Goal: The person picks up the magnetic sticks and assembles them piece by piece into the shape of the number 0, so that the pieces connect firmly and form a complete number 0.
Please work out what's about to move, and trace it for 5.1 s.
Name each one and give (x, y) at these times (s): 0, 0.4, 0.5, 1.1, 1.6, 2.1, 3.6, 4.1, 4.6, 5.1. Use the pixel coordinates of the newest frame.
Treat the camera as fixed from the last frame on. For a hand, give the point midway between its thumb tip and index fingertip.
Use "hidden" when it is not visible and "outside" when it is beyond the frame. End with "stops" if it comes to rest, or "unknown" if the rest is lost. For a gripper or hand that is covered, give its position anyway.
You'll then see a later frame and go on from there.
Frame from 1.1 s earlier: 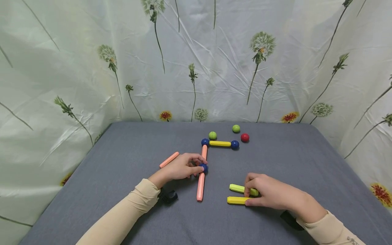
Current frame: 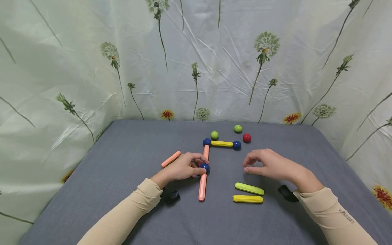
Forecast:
green magnetic ball: (214, 135) (214, 135) (214, 135) (214, 135) (214, 135) (214, 136) (219, 168) (215, 188) (209, 203) (207, 206)
right hand: (243, 172) (236, 160) (234, 156) (217, 137) (212, 135) (213, 136) (218, 171) (213, 193) (208, 208) (205, 210)

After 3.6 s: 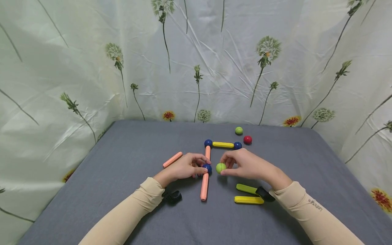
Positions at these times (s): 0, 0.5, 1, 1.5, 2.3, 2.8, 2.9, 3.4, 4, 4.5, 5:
green magnetic ball: (220, 168) (217, 188) (212, 203) (209, 206) (209, 206) (209, 206) (209, 206) (210, 206) (210, 208) (208, 206) (208, 205)
right hand: (220, 172) (215, 193) (210, 208) (207, 210) stops

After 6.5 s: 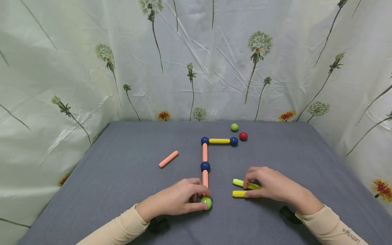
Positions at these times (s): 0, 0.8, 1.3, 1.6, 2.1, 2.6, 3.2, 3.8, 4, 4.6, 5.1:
yellow magnetic stick: (244, 194) (255, 187) stops
lime green magnetic stick: (247, 184) (254, 177) (250, 173) stops
pink magnetic stick: (168, 159) (168, 159) (168, 159) (168, 159) (168, 159) (168, 159) (168, 159) (168, 159) (168, 159) (169, 157) (183, 154)
right hand: (243, 196) (251, 189) (248, 180) (231, 166) (194, 152) (177, 152) (173, 155) (173, 156) (173, 156) (176, 156) (192, 157)

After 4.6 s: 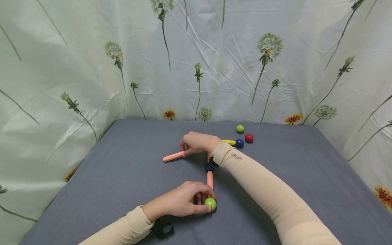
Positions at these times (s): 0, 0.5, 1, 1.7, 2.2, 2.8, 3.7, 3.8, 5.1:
pink magnetic stick: (175, 157) (190, 154) (210, 163) (231, 182) (233, 199) (231, 206) stops
right hand: (182, 156) (198, 157) (220, 167) (243, 188) (245, 205) (242, 211) (241, 209) (244, 204) (262, 186)

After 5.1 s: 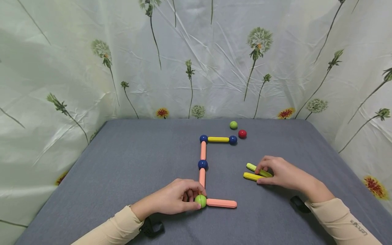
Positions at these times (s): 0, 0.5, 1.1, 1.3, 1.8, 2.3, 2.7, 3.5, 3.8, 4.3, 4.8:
yellow magnetic stick: (256, 178) (263, 172) (270, 170) stops
lime green magnetic stick: (259, 170) (268, 166) (273, 163) stops
red magnetic ball: (243, 134) (243, 134) (243, 134) (243, 134) (243, 134) (243, 134) (242, 134) (243, 136) (243, 136) (247, 141) (251, 156)
right hand: (254, 181) (262, 175) (267, 169) (264, 162) (252, 145) (245, 137) (242, 135) (242, 136) (243, 137) (247, 143) (251, 159)

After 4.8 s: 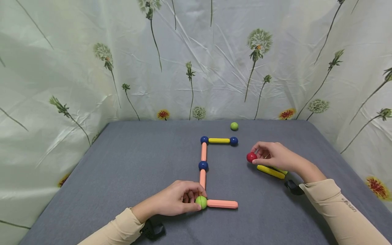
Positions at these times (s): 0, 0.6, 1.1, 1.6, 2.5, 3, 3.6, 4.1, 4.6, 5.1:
red magnetic ball: (252, 157) (252, 179) (250, 191) (247, 197) (242, 200) (242, 200) (243, 201) stops
right hand: (251, 160) (252, 182) (250, 194) (246, 199) (242, 202) (242, 202) (243, 203) (244, 204) (244, 204) (257, 186)

